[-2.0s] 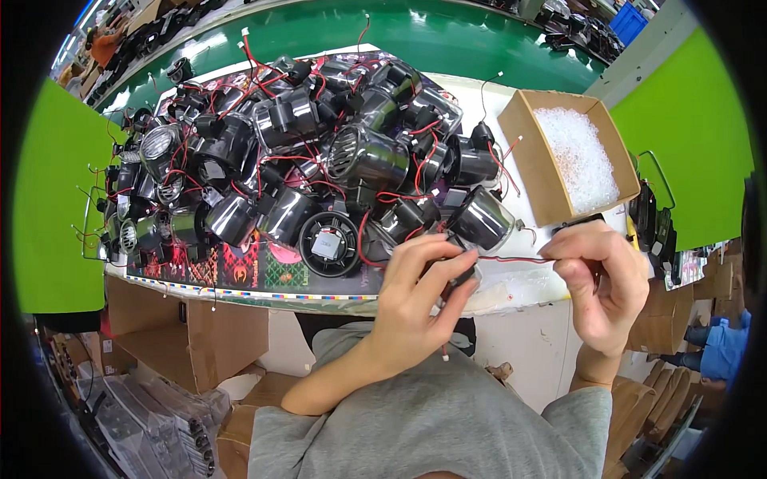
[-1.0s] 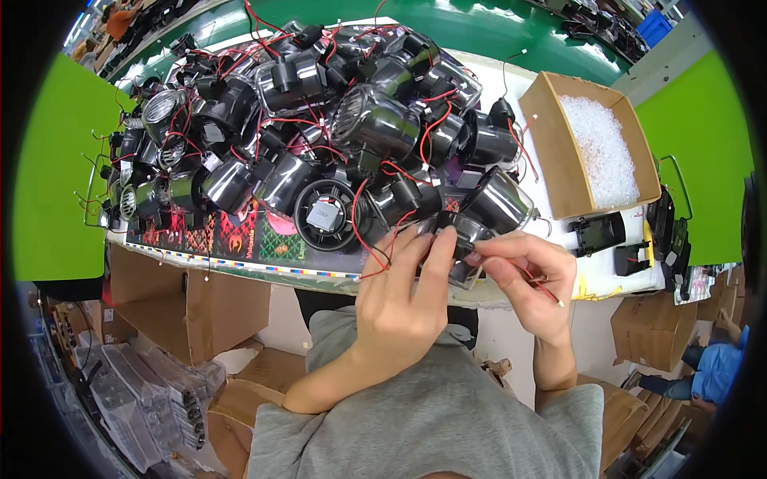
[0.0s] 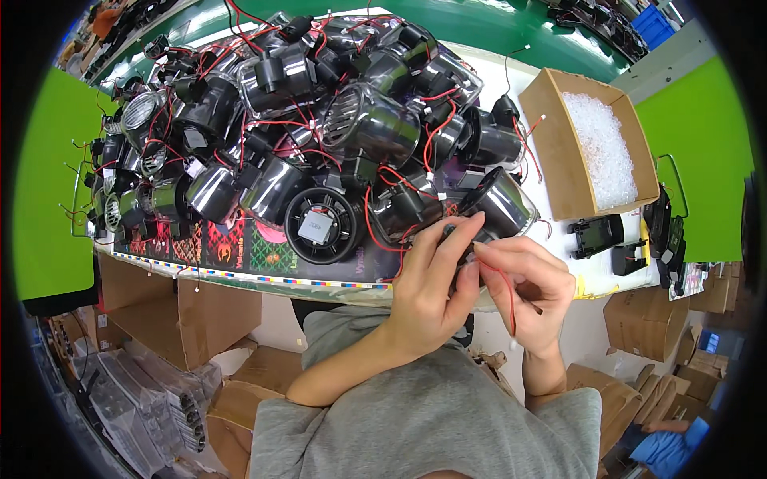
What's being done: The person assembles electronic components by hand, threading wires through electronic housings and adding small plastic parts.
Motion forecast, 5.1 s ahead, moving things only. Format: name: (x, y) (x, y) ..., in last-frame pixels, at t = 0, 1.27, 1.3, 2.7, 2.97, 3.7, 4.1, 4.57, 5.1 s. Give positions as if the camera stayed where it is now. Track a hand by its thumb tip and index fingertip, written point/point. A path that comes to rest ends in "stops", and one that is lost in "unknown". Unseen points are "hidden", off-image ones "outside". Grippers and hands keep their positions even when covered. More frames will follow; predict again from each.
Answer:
black cylindrical housing with red wire: (460, 254) (476, 258) (476, 258) (461, 261) stops
left hand: (466, 260)/(473, 214) (469, 264)/(483, 235) (469, 266)/(483, 236) (461, 254)/(464, 232) (460, 260)/(464, 240) (464, 267)/(463, 244) (466, 270)/(466, 250) stops
right hand: (485, 269)/(478, 251) (501, 282)/(502, 248) (504, 284)/(504, 250) (486, 281)/(486, 251) (488, 280)/(487, 253) (482, 288)/(482, 265) (482, 289)/(491, 261) (488, 291)/(491, 264) (486, 273)/(495, 240)

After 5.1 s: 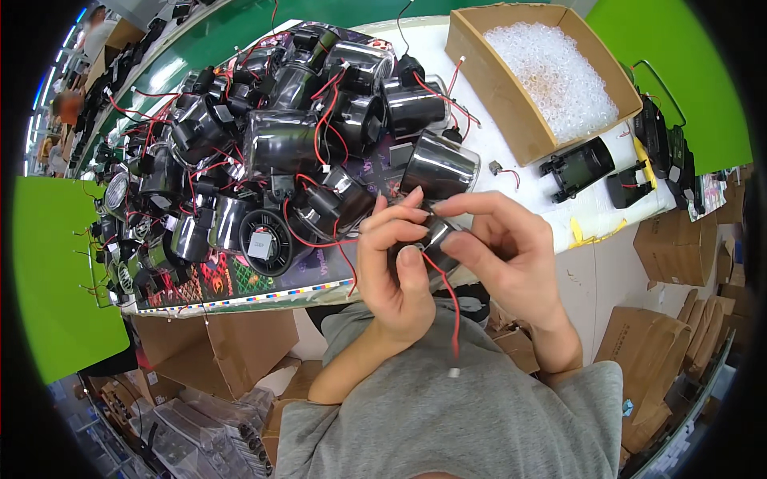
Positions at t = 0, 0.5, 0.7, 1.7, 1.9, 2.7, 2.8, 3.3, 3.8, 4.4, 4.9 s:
black cylindrical housing with red wire: (429, 242) (428, 252) (430, 251) (201, 42) (166, 64) stops
black cylindrical housing with red wire: (332, 204) (332, 204) (332, 204) (332, 204) (332, 204) (332, 204) (332, 204) (332, 204) (332, 204) (359, 191) (353, 193)
thin metal pick tool: hidden hidden hidden (561, 105) (551, 95) (551, 85) (554, 88) (555, 92) (577, 67) hidden hidden
left hand: (411, 246)/(414, 228) (412, 252)/(418, 229) (419, 247)/(421, 225) (239, 28)/(236, 25) (219, 15)/(215, 8) (371, 255)/(351, 245) (353, 257)/(349, 236) (407, 276)/(418, 254) (461, 229)/(473, 196) (457, 193)/(460, 178) (452, 196)/(456, 166)
right hand: (439, 248)/(440, 210) (428, 248)/(423, 225) (433, 244)/(419, 223) (554, 118)/(557, 102) (551, 113)/(553, 101) (550, 98)/(554, 97) (550, 98)/(554, 96) (549, 103)/(553, 101) (568, 79)/(574, 79) (497, 196)/(525, 131) (483, 203)/(477, 175)

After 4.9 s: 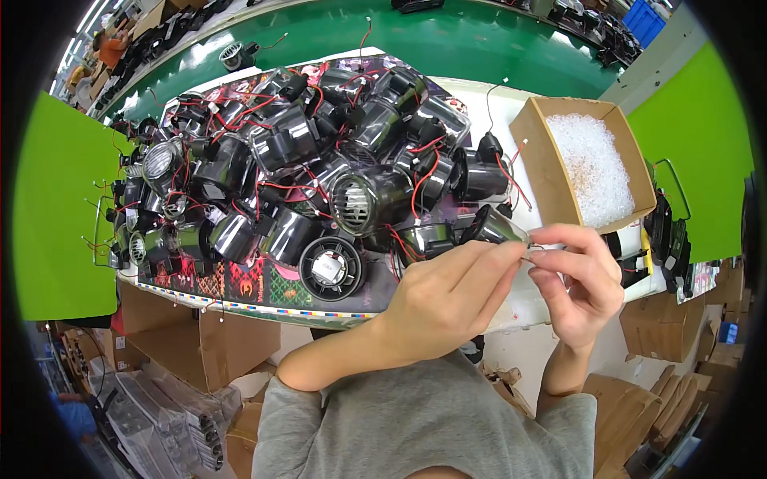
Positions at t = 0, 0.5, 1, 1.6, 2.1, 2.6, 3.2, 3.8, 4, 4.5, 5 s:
black cylindrical housing with red wire: (427, 243) (428, 256) (436, 271) (434, 269) (434, 267) (436, 267) (438, 268) (437, 266) (437, 266) (440, 269) (443, 270)
left hand: (505, 264)/(520, 245) (446, 276)/(460, 256) (440, 280)/(435, 252) (440, 279)/(442, 252) (437, 279)/(436, 255) (439, 282)/(438, 257) (440, 284)/(439, 260) (435, 282)/(439, 257) (434, 281)/(439, 256) (443, 281)/(445, 257) (443, 276)/(446, 252)
right hand: (526, 273)/(533, 254) (525, 273)/(530, 262) (490, 314)/(498, 271) (474, 290)/(455, 261) (471, 293)/(458, 260) (470, 294)/(453, 262) (468, 292)/(454, 263) (468, 302)/(453, 264) (464, 296)/(453, 261) (482, 308)/(464, 270) (486, 300)/(471, 275)

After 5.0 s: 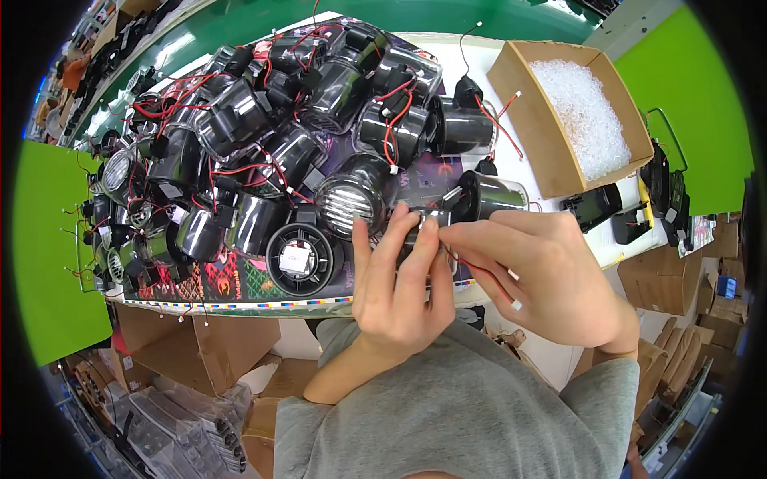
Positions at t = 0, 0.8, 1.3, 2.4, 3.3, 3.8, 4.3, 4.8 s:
black cylindrical housing with red wire: (428, 239) (425, 248) (423, 260) (429, 244) (444, 243) (460, 241) (462, 252) (445, 237)
left hand: (430, 246)/(430, 219) (416, 251)/(415, 227) (410, 256)/(415, 229) (421, 255)/(410, 226) (466, 258)/(447, 218) (478, 256)/(471, 217) (446, 248)/(416, 195) (425, 261)/(422, 229)
right hand: (481, 270)/(460, 242) (463, 250)/(443, 233) (455, 268)/(437, 244) (461, 254)/(453, 238) (496, 276)/(476, 235) (502, 270)/(484, 230) (463, 243)/(472, 242) (476, 219)/(480, 214)

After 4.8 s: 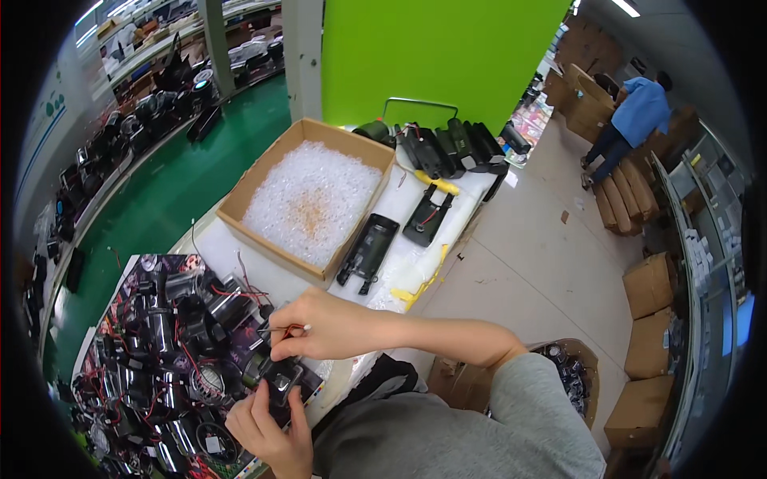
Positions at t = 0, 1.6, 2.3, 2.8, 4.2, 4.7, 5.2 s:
black cylindrical housing with red wire: (276, 377) (247, 382) (228, 373) (226, 380) (235, 393) (253, 398) (259, 392)
thin metal pick tool: hidden (307, 182) (300, 213) (268, 275) hidden hidden hidden
left hand: (288, 394)/(258, 384) (272, 382)/(257, 362) (266, 353)/(247, 340) (254, 336)/(241, 312) (290, 366)/(263, 358) (296, 368)/(269, 350) (287, 371)/(259, 350)
right hand: (277, 355)/(283, 347) (311, 197)/(313, 191) (291, 261)/(292, 246) (263, 322)/(259, 308) (240, 306)/(227, 304) (256, 312)/(242, 294) (284, 357)/(261, 355)

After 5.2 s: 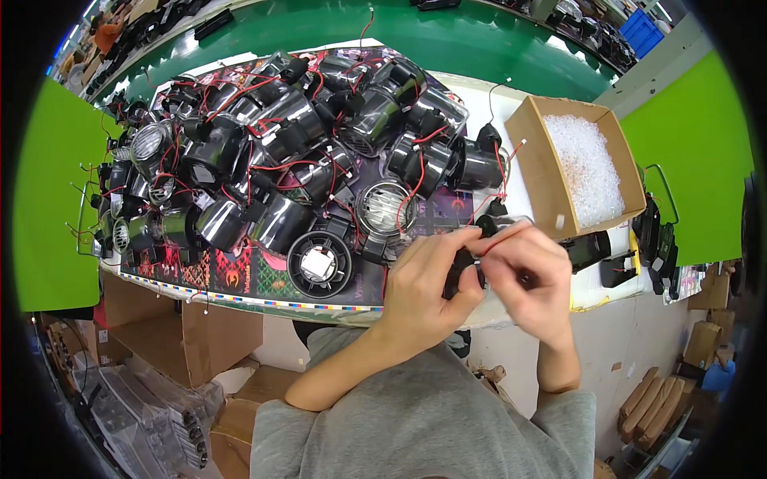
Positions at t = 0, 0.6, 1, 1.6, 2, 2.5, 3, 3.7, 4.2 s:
black cylindrical housing with red wire: (464, 269) (464, 267) (464, 269) (461, 270) (465, 268) (465, 280) (309, 33) (285, 22) (285, 22)
thin metal pick tool: hidden hidden hidden hidden hidden hidden (580, 169) (579, 152) (590, 163)
left hand: (470, 269)/(472, 230) (461, 266)/(464, 233) (464, 266)/(467, 237) (458, 265)/(462, 239) (464, 276)/(472, 246) (479, 256)/(499, 233) (330, 15)/(326, 3) (393, 301)/(404, 268) (528, 258)/(519, 200)
right hand: (488, 258)/(481, 238) (511, 280)/(500, 240) (491, 287)/(484, 245) (480, 288)/(478, 251) (492, 287)/(488, 256) (603, 193)/(603, 165) (573, 182)/(578, 177) (575, 164)/(581, 169) (582, 173)/(583, 172)

